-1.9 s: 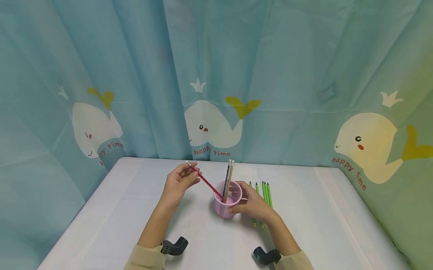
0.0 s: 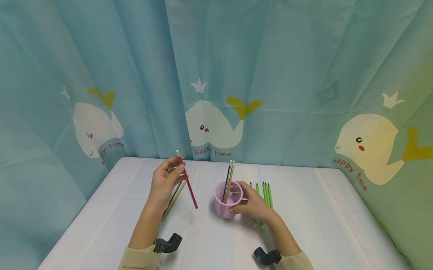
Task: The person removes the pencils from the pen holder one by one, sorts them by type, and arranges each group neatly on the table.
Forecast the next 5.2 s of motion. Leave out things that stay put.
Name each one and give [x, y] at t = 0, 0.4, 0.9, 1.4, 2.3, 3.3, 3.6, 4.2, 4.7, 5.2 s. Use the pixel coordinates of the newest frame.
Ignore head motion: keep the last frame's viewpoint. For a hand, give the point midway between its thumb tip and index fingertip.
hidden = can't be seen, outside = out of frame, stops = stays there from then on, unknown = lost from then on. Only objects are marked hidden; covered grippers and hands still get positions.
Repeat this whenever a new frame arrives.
red pencil with white eraser: [187, 180] [179, 181] [168, 183] [165, 190] [162, 197] [166, 202] stops
left hand: [182, 163] [176, 162] [168, 163] [169, 169] [169, 178] [172, 184] [172, 183] [179, 175] [187, 173] [199, 169]

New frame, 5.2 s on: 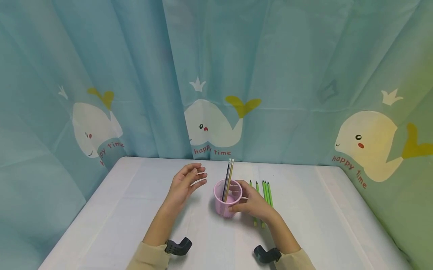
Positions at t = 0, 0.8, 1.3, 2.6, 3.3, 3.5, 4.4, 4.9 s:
dark navy pencil with white eraser: [226, 180] [226, 180] [219, 180] [216, 184] [215, 184] [214, 182] [208, 176] [207, 176]
left hand: [198, 168] [222, 170] [218, 170] [216, 177] [214, 179] [213, 177] [204, 168] [203, 169]

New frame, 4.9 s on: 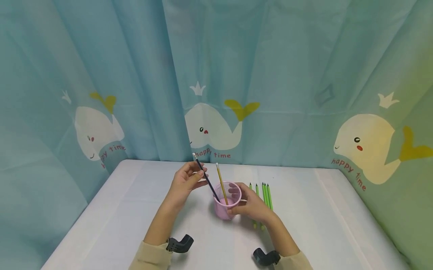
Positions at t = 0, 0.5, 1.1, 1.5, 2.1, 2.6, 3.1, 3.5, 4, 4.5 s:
dark navy pencil with white eraser: [206, 178] [194, 175] [187, 176] [177, 175] [171, 178] [167, 181] [166, 187] [163, 191] [161, 198] [162, 202]
left hand: [203, 170] [189, 167] [182, 166] [173, 165] [167, 166] [165, 167] [165, 171] [166, 176] [166, 183] [168, 186]

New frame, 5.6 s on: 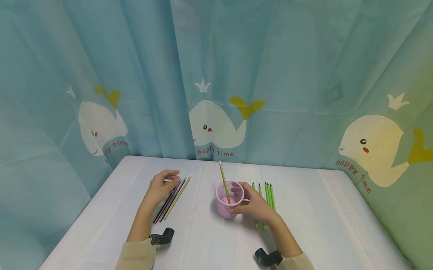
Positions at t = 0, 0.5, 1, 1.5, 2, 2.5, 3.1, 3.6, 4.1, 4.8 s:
yellow pencil with white eraser: [225, 182] [225, 182] [225, 182] [225, 182] [225, 182] [223, 184] [217, 182] [212, 179] [201, 172] [190, 172]
left hand: [178, 176] [189, 174] [201, 173] [211, 173] [218, 173] [220, 177] [214, 173] [208, 170] [195, 163] [183, 160]

